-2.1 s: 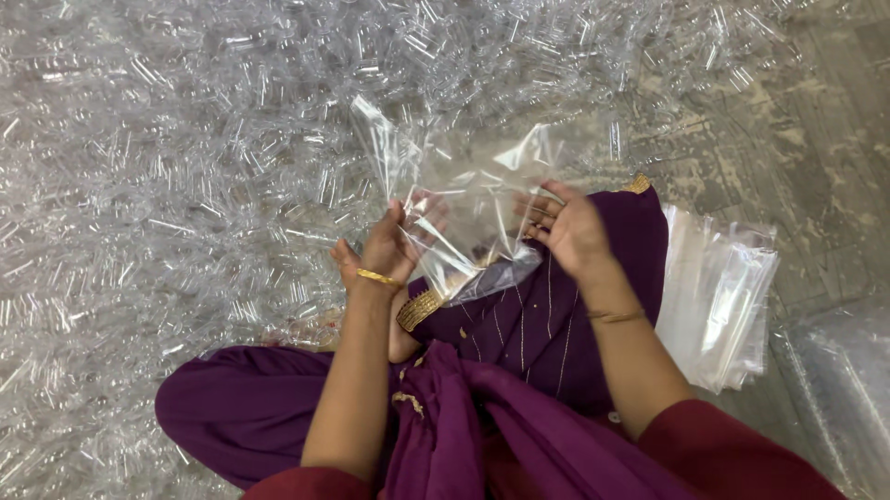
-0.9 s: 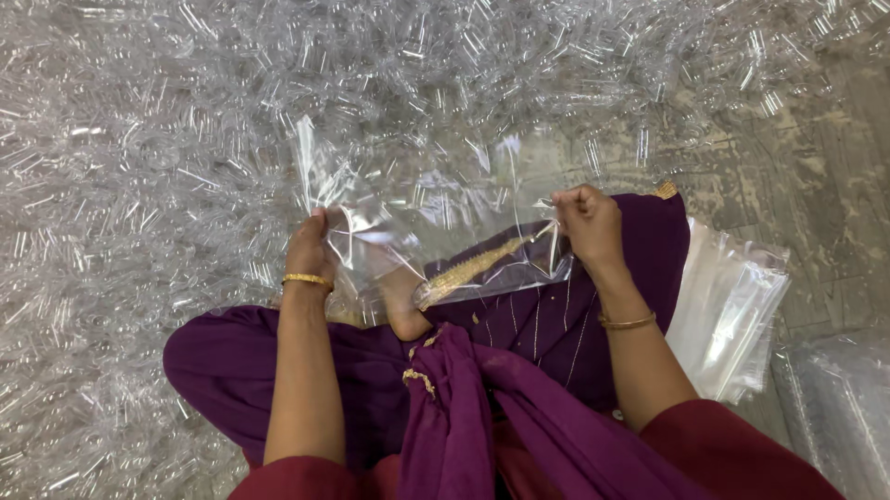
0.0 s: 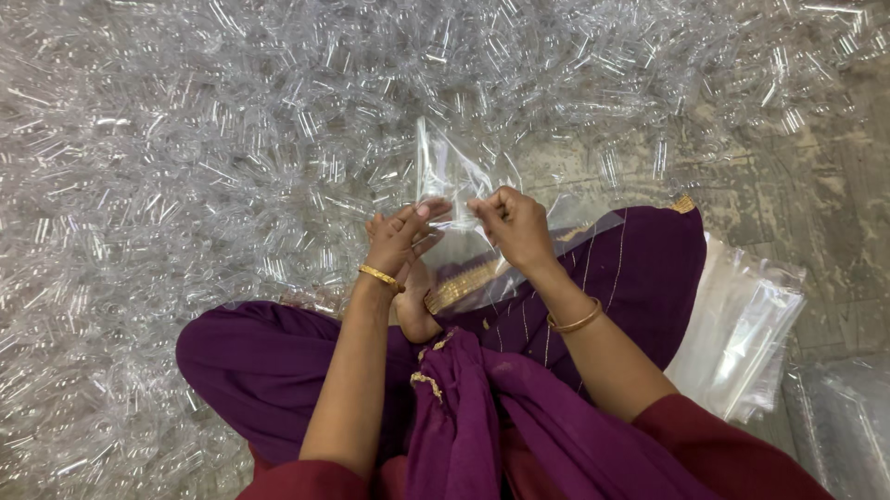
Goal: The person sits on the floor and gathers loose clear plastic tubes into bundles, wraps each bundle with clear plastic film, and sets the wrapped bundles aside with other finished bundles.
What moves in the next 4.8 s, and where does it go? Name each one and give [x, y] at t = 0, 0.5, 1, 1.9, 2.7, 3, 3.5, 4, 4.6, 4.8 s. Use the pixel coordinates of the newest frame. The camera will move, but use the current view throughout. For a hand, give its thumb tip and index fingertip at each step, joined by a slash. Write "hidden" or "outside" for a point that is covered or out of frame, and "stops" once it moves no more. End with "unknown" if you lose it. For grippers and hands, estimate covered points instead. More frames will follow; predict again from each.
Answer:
clear plastic bag: [487, 222] [486, 216] [511, 217] [679, 241] [443, 327] [439, 312] stops
left hand: [422, 209]/[437, 201] [436, 193]/[427, 175] [451, 220]/[467, 211] [699, 416]/[824, 375] [308, 232]/[312, 206] [357, 178]/[350, 143] [392, 156]/[373, 118] [439, 201]/[426, 157] [435, 191]/[405, 154] [433, 186]/[413, 150]
right hand: [475, 206]/[482, 216] [476, 206]/[473, 205] [501, 205]/[517, 209] [522, 97]/[522, 76] [501, 405]/[466, 379] [710, 166]/[719, 149] [576, 107]/[589, 74] [627, 167]/[641, 166] [768, 78]/[789, 69] [796, 76]/[815, 82]

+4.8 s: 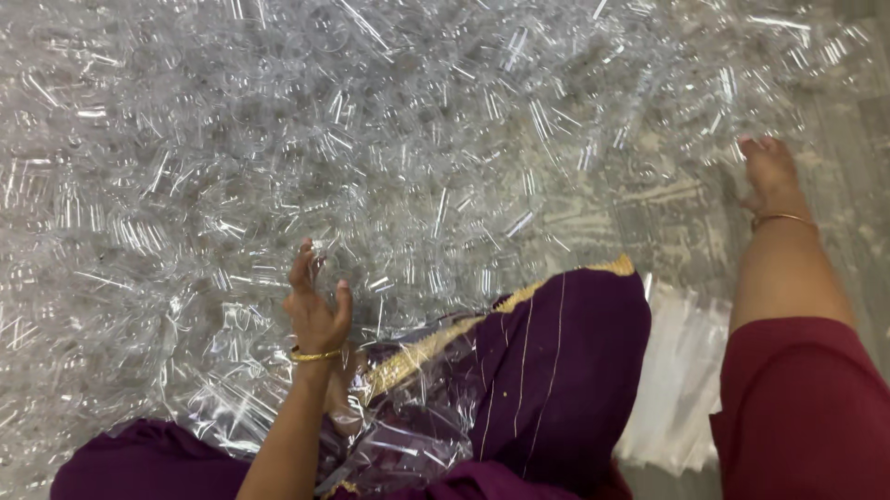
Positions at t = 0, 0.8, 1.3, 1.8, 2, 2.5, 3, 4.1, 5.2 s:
bundle of clear plastic tubes: hidden hidden hidden hidden hidden [330, 318] [262, 288] [311, 312] [266, 296]
left hand: [340, 281]/[307, 249] [329, 289]/[297, 265] [282, 267]/[251, 243] [301, 296]/[253, 260] [308, 309]/[255, 274] [326, 320]/[313, 261] [280, 289]/[256, 260] [332, 349]/[297, 286] [254, 350]/[221, 293]
right hand: [734, 127]/[755, 127] [417, 152]/[431, 101] [456, 186]/[490, 148] [409, 320]/[411, 245] [425, 326]/[426, 286] [438, 249]/[448, 232] [367, 303]/[367, 255] [379, 244]/[375, 243] [330, 246]/[331, 225]

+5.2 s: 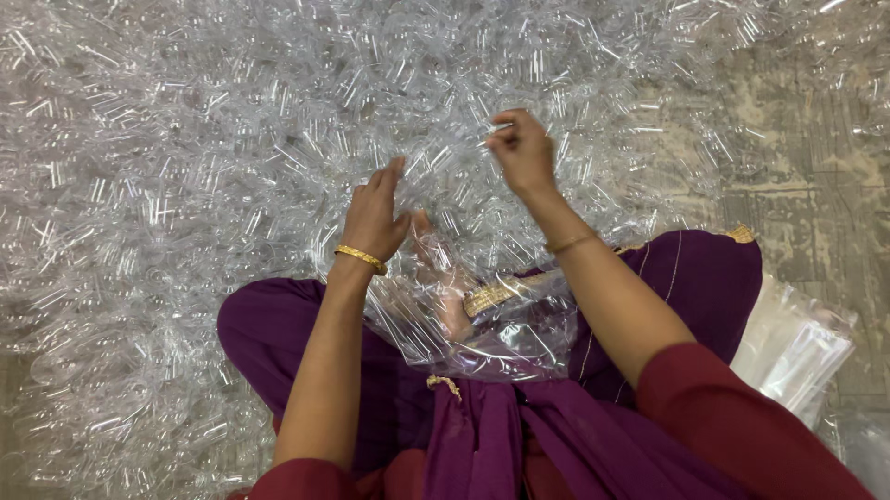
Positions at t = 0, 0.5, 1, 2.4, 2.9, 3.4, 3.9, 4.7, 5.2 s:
clear plastic bag: [466, 319] [466, 319] [466, 319] [466, 319] [466, 319] [466, 319] [466, 319] [478, 312] [563, 292]
bundle of clear plastic tubes: [431, 167] [421, 153] [449, 164] [436, 81] [464, 68] [530, 94] [665, 121] [638, 245] [510, 283]
left hand: [406, 215]/[402, 153] [385, 210]/[381, 154] [406, 212]/[417, 160] [481, 155]/[449, 103] [497, 154]/[468, 96] [565, 244]/[540, 206] [595, 303]/[592, 267] [522, 240]/[513, 219] [803, 232]/[825, 197]
right hand: [487, 140]/[493, 120] [461, 151]/[463, 105] [496, 129]/[492, 106] [503, 179]/[505, 144] [497, 211]/[512, 176] [534, 194]/[587, 173] [647, 213]/[697, 188] [730, 288]/[744, 244] [598, 338]/[570, 307]

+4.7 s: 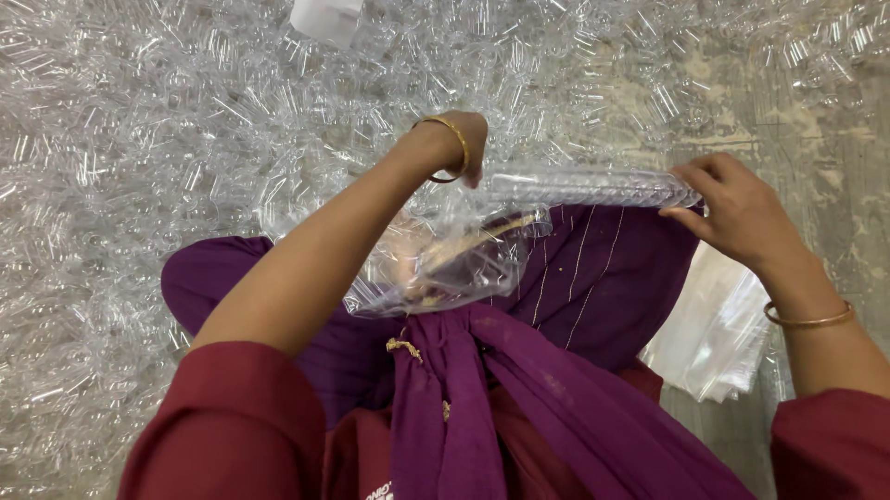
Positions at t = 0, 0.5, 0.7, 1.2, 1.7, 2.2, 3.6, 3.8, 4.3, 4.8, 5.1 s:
clear plastic bag: [424, 250] [502, 220] [541, 233] [552, 284] [547, 266] [493, 242] stops
bundle of clear plastic tubes: [584, 186] [461, 228] [419, 238] [486, 270] stops
bundle of clear plastic tubes: hidden hidden hidden hidden hidden hidden [346, 157] [354, 155] [346, 154] [359, 149] [372, 153]
left hand: [469, 182]/[461, 162] [723, 148]/[743, 115] [771, 315]/[777, 291] [483, 152]/[494, 124] [452, 242]/[463, 229] [445, 155]/[435, 124] [355, 185]/[326, 141] [362, 191]/[341, 158] [349, 191]/[324, 165] [359, 186]/[337, 150] [370, 191]/[356, 152]
right hand: [664, 216]/[676, 172] [541, 270]/[516, 243] [502, 300]/[473, 292] [684, 303]/[665, 310] [513, 173]/[508, 139] [499, 162]/[483, 149] [401, 118]/[399, 102] [381, 126]/[372, 115] [384, 142]/[368, 105] [476, 91]/[480, 70] [470, 75]/[471, 72]

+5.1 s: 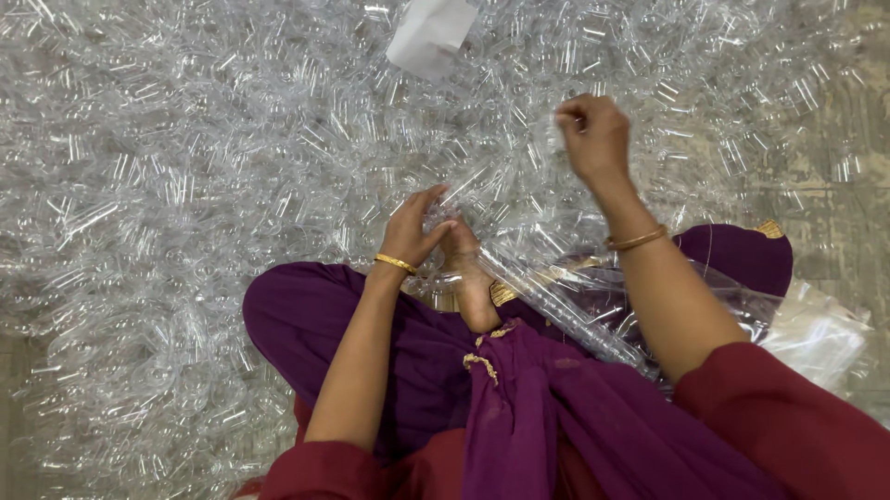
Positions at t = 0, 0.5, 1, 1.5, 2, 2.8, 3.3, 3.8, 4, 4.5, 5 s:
bundle of clear plastic tubes: [459, 187] [455, 186] [438, 171] [453, 167] [442, 172] [459, 169] [468, 159] [462, 161] [479, 158] [503, 112] [528, 81]
left hand: [452, 225]/[442, 186] [445, 226]/[432, 185] [427, 217]/[408, 180] [434, 226]/[416, 186] [432, 226]/[412, 188] [433, 232]/[419, 191] [436, 231]/[420, 194] [435, 233]/[417, 196] [439, 236]/[424, 196] [489, 215]/[464, 169] [516, 198]/[492, 147]
right hand: [567, 118]/[568, 115] [577, 108]/[575, 106] [492, 161]/[503, 132] [511, 132]/[481, 115] [548, 174]/[553, 125] [512, 128]/[511, 129] [537, 87]/[534, 83] [533, 85]/[528, 77] [552, 83]/[543, 82] [617, 69]/[606, 75] [532, 213]/[532, 171]

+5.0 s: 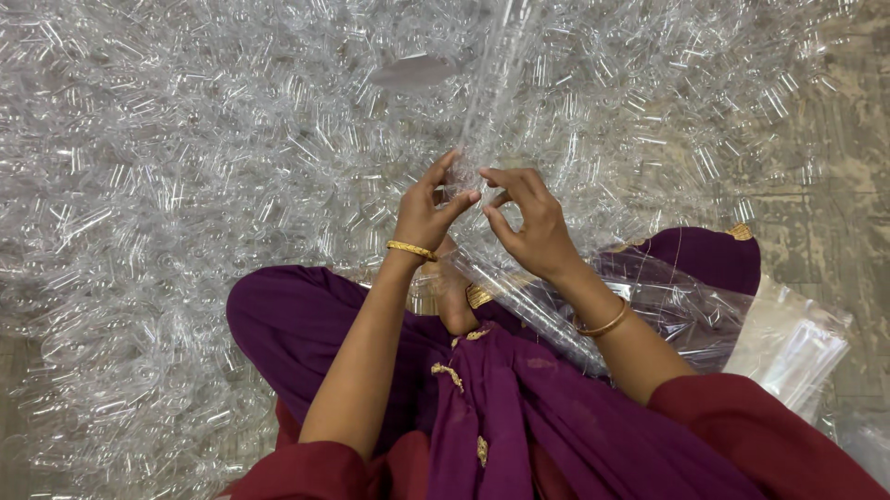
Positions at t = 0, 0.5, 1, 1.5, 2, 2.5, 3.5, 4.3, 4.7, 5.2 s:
clear plastic bag: [619, 299] [619, 299] [619, 299] [619, 299] [585, 305] [615, 311] [596, 329] [592, 311] stops
bundle of clear plastic tubes: [492, 90] [511, 119] [519, 136] [608, 119] outside [658, 343] [549, 322] stops
left hand: [477, 199]/[455, 152] [477, 213]/[457, 162] [472, 224]/[457, 172] [579, 217]/[578, 150] [741, 380]/[768, 372] [781, 424]/[808, 362] [657, 441]/[679, 433] [542, 171]/[525, 128] [566, 165]/[570, 168] [551, 167]/[542, 156]
right hand: [487, 210]/[482, 170] [498, 189]/[529, 124] [544, 152]/[590, 88] [568, 231]/[577, 180] [885, 422]/outside [797, 440]/[809, 397] [629, 243]/[637, 212] [584, 200]/[607, 172] [597, 184]/[586, 152] [575, 154]/[582, 132]

